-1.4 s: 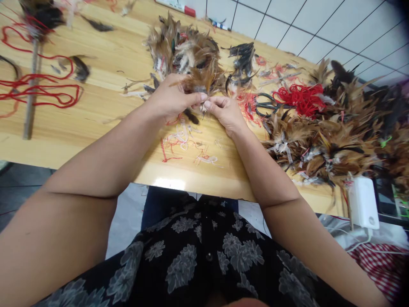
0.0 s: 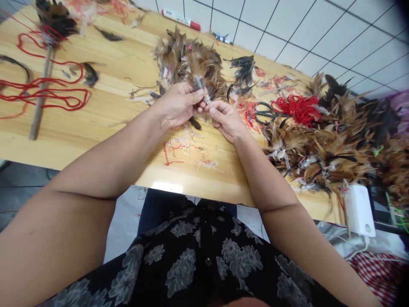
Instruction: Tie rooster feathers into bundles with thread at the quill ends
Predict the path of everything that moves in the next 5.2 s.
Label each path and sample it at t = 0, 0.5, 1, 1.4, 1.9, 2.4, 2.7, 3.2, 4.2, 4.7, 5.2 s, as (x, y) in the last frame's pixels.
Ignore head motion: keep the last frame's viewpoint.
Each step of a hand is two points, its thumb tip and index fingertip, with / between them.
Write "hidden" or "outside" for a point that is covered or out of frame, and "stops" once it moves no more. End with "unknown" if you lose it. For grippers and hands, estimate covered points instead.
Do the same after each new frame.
small bundle of brown rooster feathers: (198, 72) (202, 76) (203, 75) (200, 74) (203, 77) (208, 85) (209, 89) (214, 94) (202, 81) (208, 86) (211, 90)
left hand: (212, 91)/(203, 95) (220, 93)/(206, 101) (220, 97)/(207, 101) (213, 96)/(202, 99) (211, 99)/(202, 98) (213, 103)/(206, 100) (212, 106)/(205, 99) (209, 112)/(203, 103) (213, 99)/(205, 104) (209, 107)/(206, 104) unknown
right hand: (203, 104)/(206, 110) (201, 101)/(210, 112) (201, 100)/(211, 110) (203, 93)/(212, 106) (205, 99)/(212, 108) (213, 92)/(212, 103) (205, 103)/(208, 110) (208, 114)/(206, 119) (196, 104)/(205, 113) (202, 105)/(202, 111) (197, 110)/(210, 117)

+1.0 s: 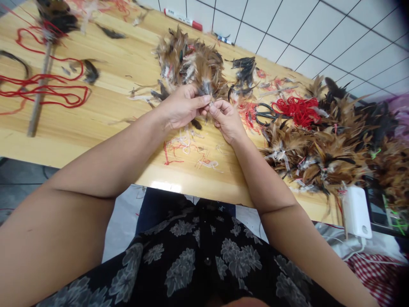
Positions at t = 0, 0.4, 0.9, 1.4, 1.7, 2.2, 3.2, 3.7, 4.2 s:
small bundle of brown rooster feathers: (205, 75) (202, 74) (205, 77) (209, 85) (211, 89) (215, 94) (203, 81) (209, 86) (212, 90)
left hand: (222, 97)/(208, 101) (215, 96)/(204, 99) (212, 99)/(203, 98) (214, 103)/(207, 100) (213, 106)/(206, 99) (210, 112)/(204, 103) (214, 100)/(206, 104) (210, 107)/(207, 104) unknown
right hand: (202, 100)/(212, 110) (204, 93)/(213, 106) (206, 99)/(212, 108) (214, 93)/(213, 103) (206, 103)/(209, 110) (208, 114)/(206, 119) (197, 104)/(206, 113) (203, 105)/(202, 111) (198, 110)/(210, 117)

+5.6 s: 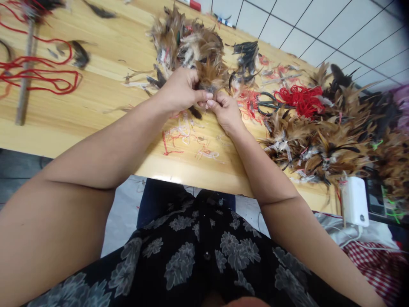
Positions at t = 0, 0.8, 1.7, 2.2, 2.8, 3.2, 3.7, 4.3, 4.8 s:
small bundle of brown rooster feathers: (212, 77) (225, 72) (220, 76) (220, 76) (214, 77) (208, 73) (208, 76) (221, 77) (211, 78)
left hand: (217, 90)/(211, 82) (205, 98)/(204, 95) (211, 93)/(208, 91) (215, 91)/(207, 91) (215, 98)/(210, 94) (214, 96)/(205, 92) (223, 97)/(208, 93) (239, 97)/(217, 90) (277, 72)/(279, 57)
right hand: (194, 96)/(209, 107) (216, 83)/(219, 99) (205, 90)/(204, 99) (201, 84)/(208, 103) (206, 98)/(209, 107) (197, 100)/(202, 105) (203, 100)/(199, 108) (210, 95)/(214, 102) (206, 102)/(197, 101)

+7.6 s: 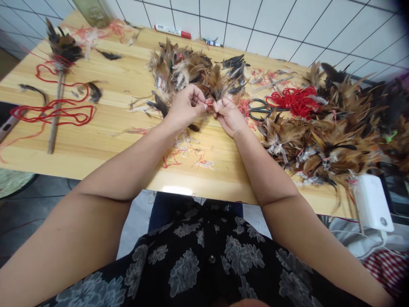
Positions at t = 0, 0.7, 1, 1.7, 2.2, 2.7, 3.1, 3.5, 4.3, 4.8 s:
small bundle of brown rooster feathers: (218, 85) (228, 82) (223, 83) (217, 85) (226, 84) (230, 83) (227, 83) (223, 84) (212, 86) (208, 85)
left hand: (204, 108)/(201, 101) (204, 102)/(201, 101) (208, 100)/(198, 99) (213, 104)/(201, 102) (202, 111)/(204, 109) (209, 102)/(203, 103) (214, 99)/(202, 101) (215, 92)/(198, 100) (202, 104)/(196, 104) (209, 109)/(206, 113)
right hand: (210, 104)/(220, 104) (214, 99)/(224, 102) (211, 103)/(222, 103) (210, 98)/(216, 103) (214, 98)/(220, 100) (215, 97)/(222, 99) (211, 99)/(220, 103) (208, 100)/(219, 103) (213, 99)/(216, 105) (211, 108)/(214, 113)

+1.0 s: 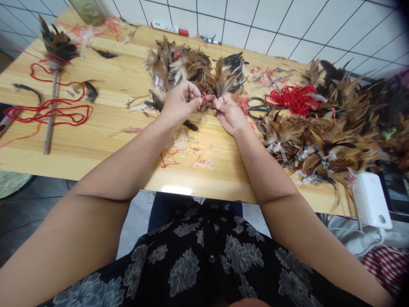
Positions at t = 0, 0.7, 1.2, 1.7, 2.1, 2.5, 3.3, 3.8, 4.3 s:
small bundle of brown rooster feathers: (222, 81) (215, 83) (224, 82) (229, 81) (225, 81) (221, 82) (211, 85) (206, 83) (201, 79)
short piece of red thread: (204, 99) (210, 106) (210, 108) (210, 104) (210, 107) (208, 103) (209, 102) (212, 107) (206, 103)
left hand: (206, 99)/(196, 97) (212, 103)/(199, 101) (200, 110)/(203, 107) (207, 101)/(201, 101) (212, 97)/(200, 100) (214, 90)/(196, 98) (200, 103)/(194, 102) (208, 108)/(205, 111) (197, 104)/(198, 104)
right hand: (209, 102)/(220, 102) (209, 96)/(214, 102) (212, 96)/(219, 99) (214, 96)/(221, 97) (209, 97)/(218, 102) (207, 99)/(218, 102) (212, 97)/(215, 104) (209, 107)/(212, 112) (204, 94)/(207, 108)

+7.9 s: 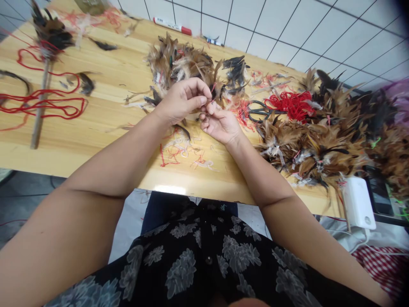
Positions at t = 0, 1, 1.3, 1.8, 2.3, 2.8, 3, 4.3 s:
short piece of red thread: (210, 101) (212, 99) (211, 98) (209, 102) (209, 102) (211, 100) (211, 101) (205, 95)
left hand: (213, 95)/(206, 99) (206, 103)/(205, 101) (204, 100)/(203, 96) (211, 102)/(204, 101) (210, 101)/(204, 99) (213, 97)/(206, 97) (212, 96)/(206, 97) (204, 94)/(195, 93)
right hand: (201, 105)/(210, 108) (202, 100)/(209, 113) (201, 100)/(207, 111) (202, 102)/(205, 107) (201, 102)/(206, 108) (201, 100)/(207, 111) (200, 100)/(208, 112) (207, 94)/(211, 104)

